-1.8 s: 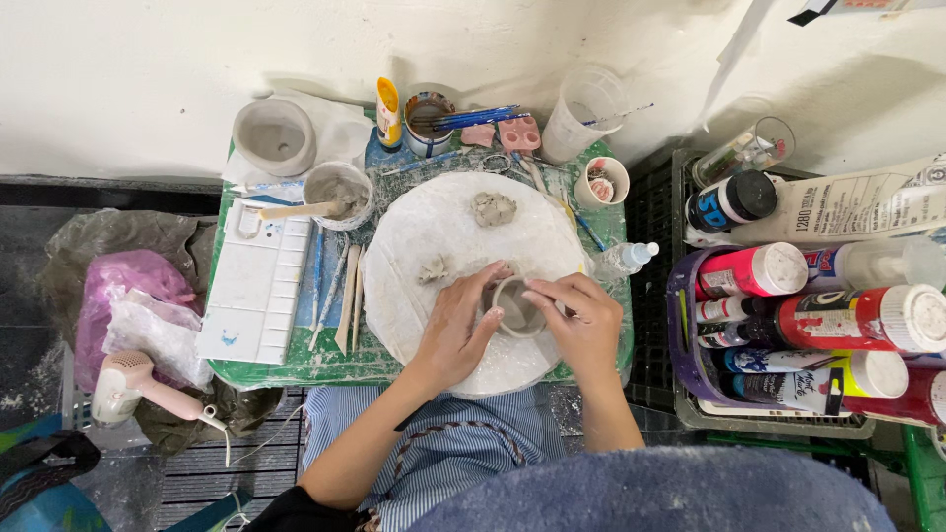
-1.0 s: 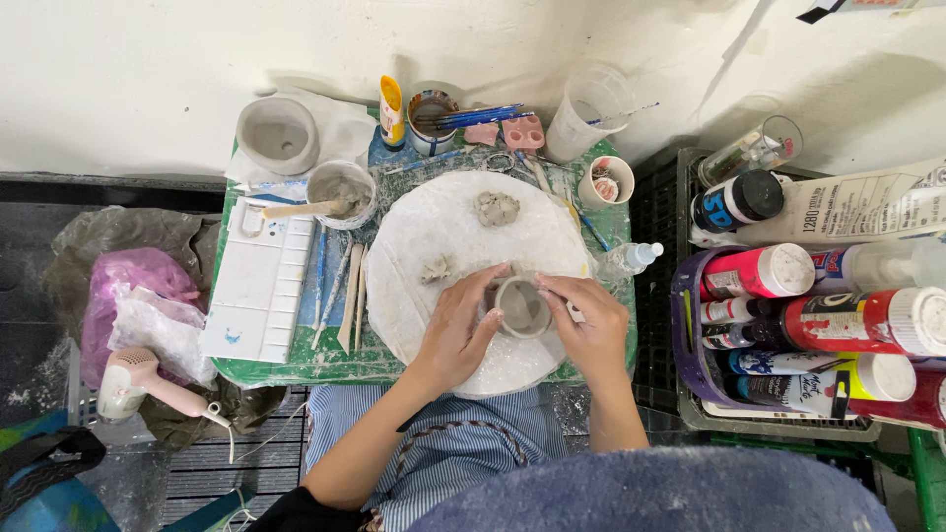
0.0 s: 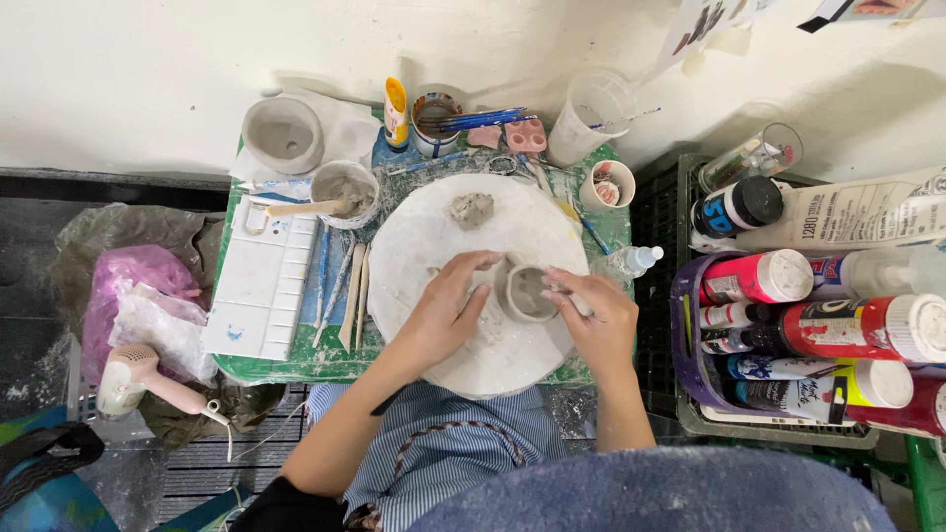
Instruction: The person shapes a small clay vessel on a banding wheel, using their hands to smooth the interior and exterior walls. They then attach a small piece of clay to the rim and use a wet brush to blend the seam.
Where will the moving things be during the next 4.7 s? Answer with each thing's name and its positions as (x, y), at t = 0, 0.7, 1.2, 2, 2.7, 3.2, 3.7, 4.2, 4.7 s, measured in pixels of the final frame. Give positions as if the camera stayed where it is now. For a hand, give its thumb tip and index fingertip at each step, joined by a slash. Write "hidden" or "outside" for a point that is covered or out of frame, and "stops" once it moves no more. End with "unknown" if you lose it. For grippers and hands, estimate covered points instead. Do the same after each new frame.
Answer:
thin wooden modeling tool: (576, 303) (594, 303) (606, 303) hidden hidden hidden hidden hidden hidden
left hand: (486, 290)/(492, 256) (506, 311)/(511, 293) (502, 314)/(506, 301) (453, 310)/(445, 288) (441, 293)/(445, 268) (485, 293)/(486, 270) (507, 305)/(512, 266) stops
right hand: (548, 291)/(552, 276) (522, 308)/(537, 290) (513, 314)/(512, 300) (550, 289)/(553, 272) (529, 282)/(538, 275) (523, 279)/(530, 248) (523, 277)/(530, 243) (525, 279)/(528, 244) (532, 283)/(526, 253)

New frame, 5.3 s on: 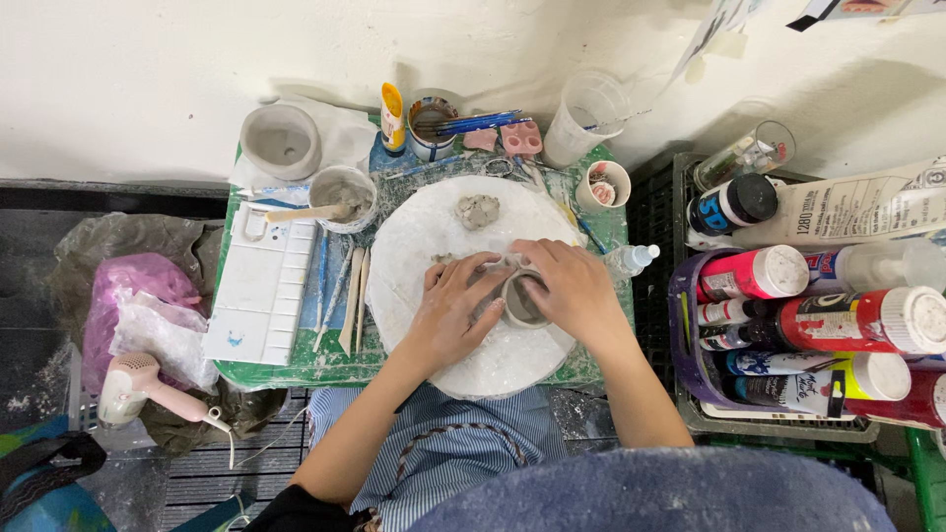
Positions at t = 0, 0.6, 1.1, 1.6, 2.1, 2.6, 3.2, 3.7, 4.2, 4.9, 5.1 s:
right hand: (525, 282)/(518, 248) (524, 286)/(504, 251) (527, 287)/(511, 245) (525, 288)/(514, 242) (526, 288)/(516, 246) (523, 288)/(511, 249) (525, 285)/(515, 249) (527, 290)/(519, 253) (526, 286)/(485, 255) (522, 287)/(509, 251) (523, 289)/(517, 247)

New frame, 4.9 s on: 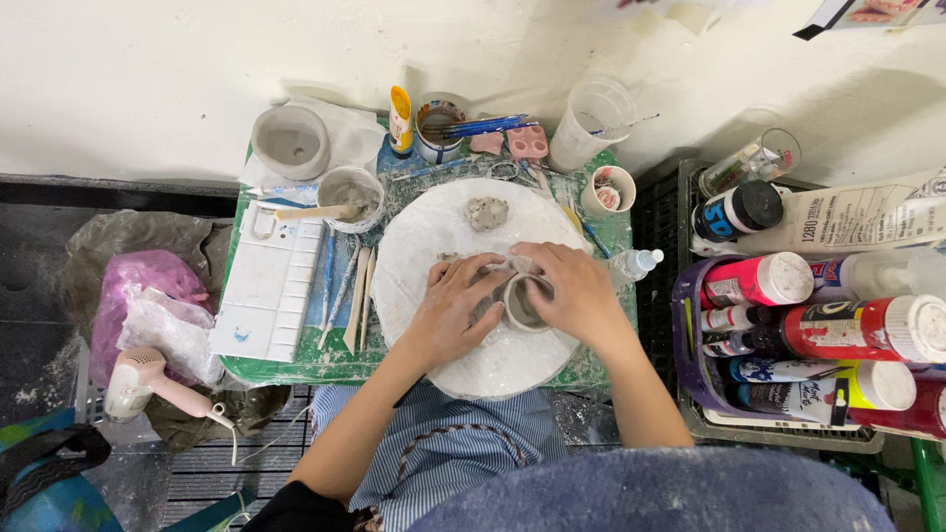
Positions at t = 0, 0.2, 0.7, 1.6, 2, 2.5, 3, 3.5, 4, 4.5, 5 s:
smaller lump of grey clay: (448, 257) (448, 257) (448, 257) (448, 257) (443, 277) (440, 284) (479, 310) (459, 297) (448, 273) (453, 267) (453, 267)
thin wooden modeling tool: hidden hidden hidden hidden hidden hidden (602, 316) (609, 304) (602, 300) (576, 310) (608, 311)
left hand: (497, 313)/(509, 274) (498, 313)/(510, 274) (496, 309)/(510, 273) (458, 297)/(453, 250) (454, 289)/(454, 256) (450, 291)/(449, 266) (480, 325)/(476, 302) (469, 302)/(474, 284) (453, 297)/(445, 258) (492, 316)/(491, 292) (501, 329)/(500, 311)
right hand: (529, 286)/(516, 249) (530, 287)/(524, 246) (530, 285)/(524, 242) (555, 275)/(565, 237) (528, 287)/(522, 247) (535, 295)/(534, 250) (490, 320)/(488, 302) (528, 305)/(526, 289) (570, 286)/(570, 274) (544, 304)/(547, 294) (516, 320)/(521, 307)

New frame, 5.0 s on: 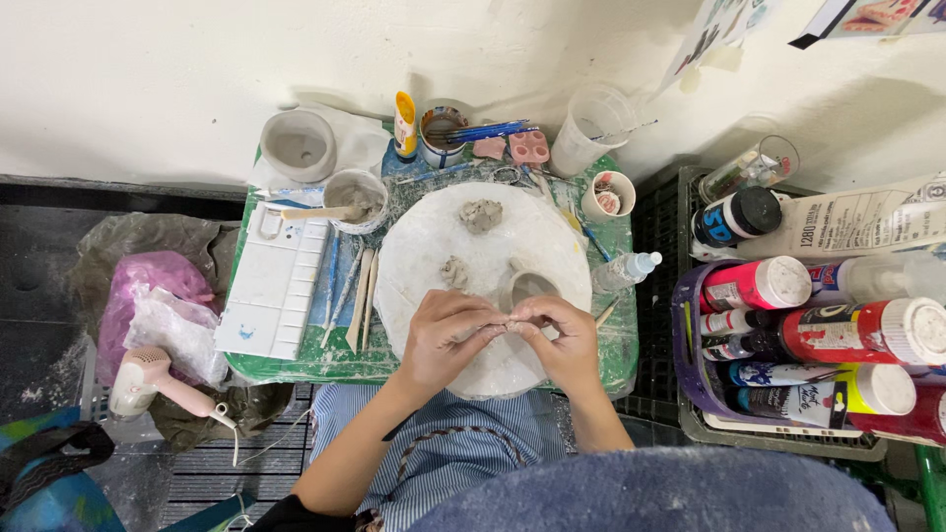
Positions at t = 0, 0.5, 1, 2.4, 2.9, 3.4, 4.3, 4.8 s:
left hand: (499, 332)/(498, 313) (452, 298)/(447, 284) (443, 295)/(436, 270) (493, 299)/(500, 272) stops
right hand: (514, 324)/(520, 311) (558, 305)/(566, 296) (567, 290)/(567, 272) (537, 298)/(539, 276) (524, 305)/(532, 272) (523, 299)/(517, 251) (519, 297)/(524, 241) (520, 300)/(525, 242)

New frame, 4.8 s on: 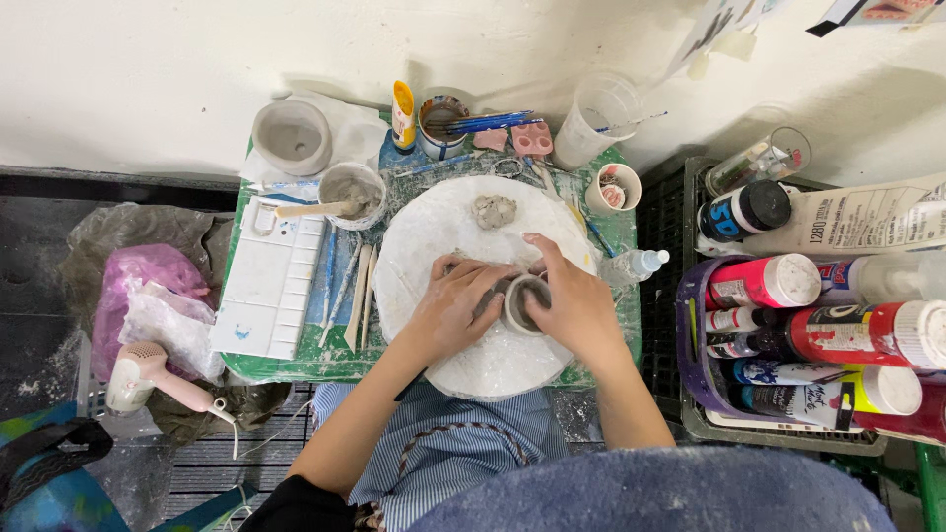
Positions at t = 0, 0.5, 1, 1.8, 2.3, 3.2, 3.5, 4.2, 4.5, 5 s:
left hand: (499, 302)/(511, 270) (497, 302)/(511, 271) (498, 302)/(511, 271) (497, 305)/(509, 272) (496, 304)/(507, 273) (494, 305)/(503, 274) (494, 304)/(509, 271) (494, 304)/(507, 272) (468, 277)/(466, 243) (473, 292)/(460, 237)
right hand: (525, 297)/(530, 237) (526, 291)/(524, 236) (527, 293)/(521, 238) (528, 293)/(510, 245) (531, 295)/(507, 246) (521, 290)/(497, 251) (530, 296)/(523, 242) (529, 292)/(525, 242) (533, 297)/(536, 260) (493, 265)/(488, 247)

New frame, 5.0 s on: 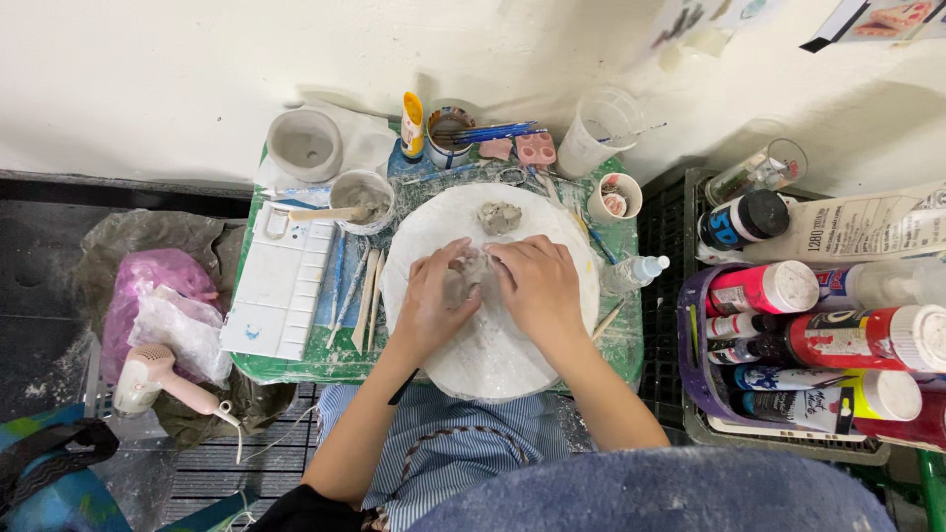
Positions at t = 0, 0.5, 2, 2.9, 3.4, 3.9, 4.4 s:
left hand: (476, 296)/(465, 241) (476, 290)/(465, 242) (480, 287)/(481, 255) stops
right hand: (497, 269)/(492, 251) (516, 265)/(523, 252) (526, 301)/(527, 273) (529, 296)/(528, 278) (529, 298)/(528, 279) (525, 304)/(527, 281) (534, 306)/(532, 278)

